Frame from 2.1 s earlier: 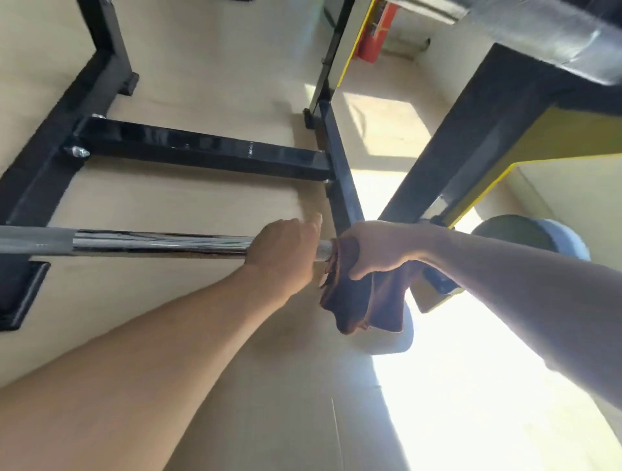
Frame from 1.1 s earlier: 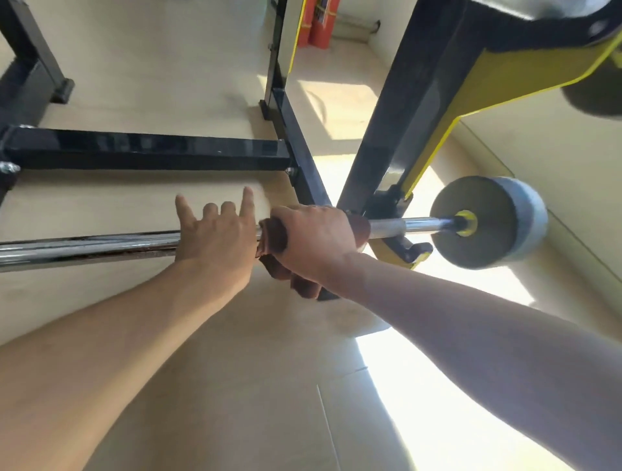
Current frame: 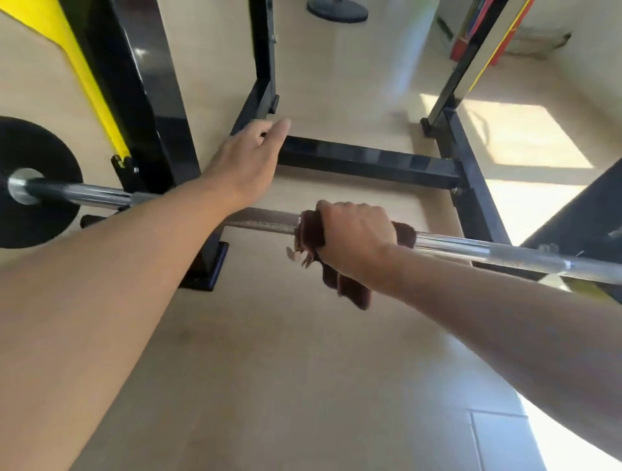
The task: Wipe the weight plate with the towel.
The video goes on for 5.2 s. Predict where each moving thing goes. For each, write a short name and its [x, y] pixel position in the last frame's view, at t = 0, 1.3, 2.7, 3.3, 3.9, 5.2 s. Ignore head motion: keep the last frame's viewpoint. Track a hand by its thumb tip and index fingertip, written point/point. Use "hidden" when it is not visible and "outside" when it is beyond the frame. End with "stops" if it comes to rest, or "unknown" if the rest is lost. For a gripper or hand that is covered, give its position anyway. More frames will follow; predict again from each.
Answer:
brown towel: [340, 257] [296, 252] [192, 240] [272, 248] [320, 254] [54, 231]
left hand: [288, 116]/[279, 121] [58, 153]/[96, 176] [60, 143]/[105, 165] [218, 137]/[232, 181] [327, 196]/[284, 229] outside
right hand: [317, 239]/[319, 221] [275, 240]/[281, 226] [142, 195]/[141, 187] [253, 234]/[254, 213] [327, 206]/[342, 206] [32, 221]/[57, 216]

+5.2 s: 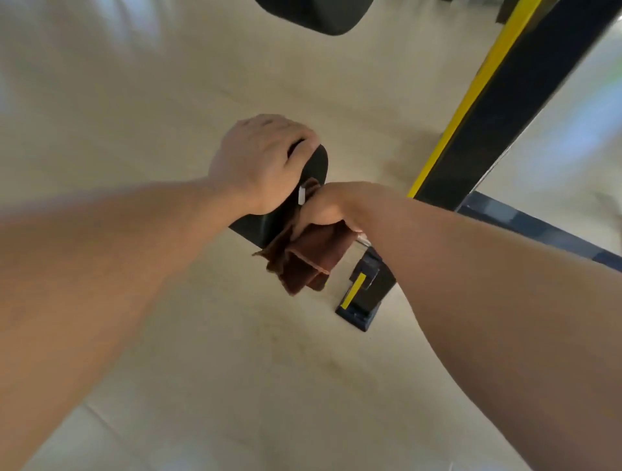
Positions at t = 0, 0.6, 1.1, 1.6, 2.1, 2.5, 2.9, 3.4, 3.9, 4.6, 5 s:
brown towel: [306, 248] [309, 248] [317, 248] [315, 244] [305, 219] outside [454, 280] [417, 264] [482, 316] [606, 381] hidden
left hand: [309, 130]/[312, 138] [310, 134]/[308, 134] [307, 135]/[309, 131] [305, 132]/[308, 132] [296, 128]/[298, 144] [376, 184]/[361, 165] [400, 174]/[382, 195] [402, 175]/[387, 194] [419, 183]/[395, 214] [428, 260]/[392, 212] unknown
right hand: [297, 234]/[311, 233] [309, 246]/[316, 253] [310, 245]/[316, 245] [312, 233]/[316, 225] [326, 219]/[321, 210] outside [409, 330]/[417, 270] [413, 267]/[417, 249] [449, 304]/[464, 298] [614, 386]/[603, 350] unknown

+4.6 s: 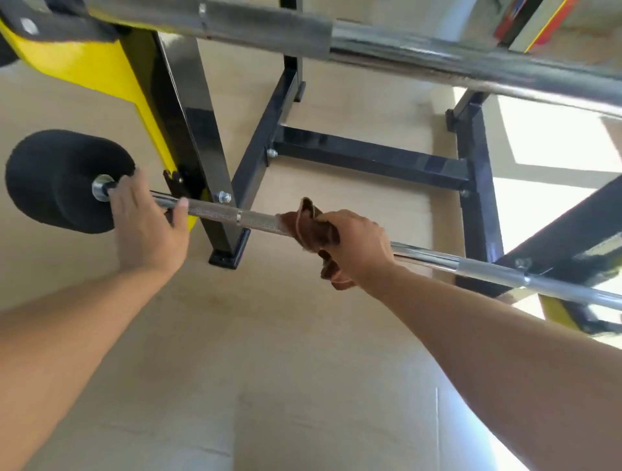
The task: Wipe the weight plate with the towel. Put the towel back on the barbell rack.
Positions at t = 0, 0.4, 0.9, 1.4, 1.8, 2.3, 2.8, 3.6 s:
brown towel: [319, 238] [322, 326] hidden hidden hidden hidden hidden hidden
left hand: [182, 200]/[144, 175] [348, 226]/[334, 252] unknown
right hand: [324, 239]/[313, 220] [333, 378]/[318, 269] unknown

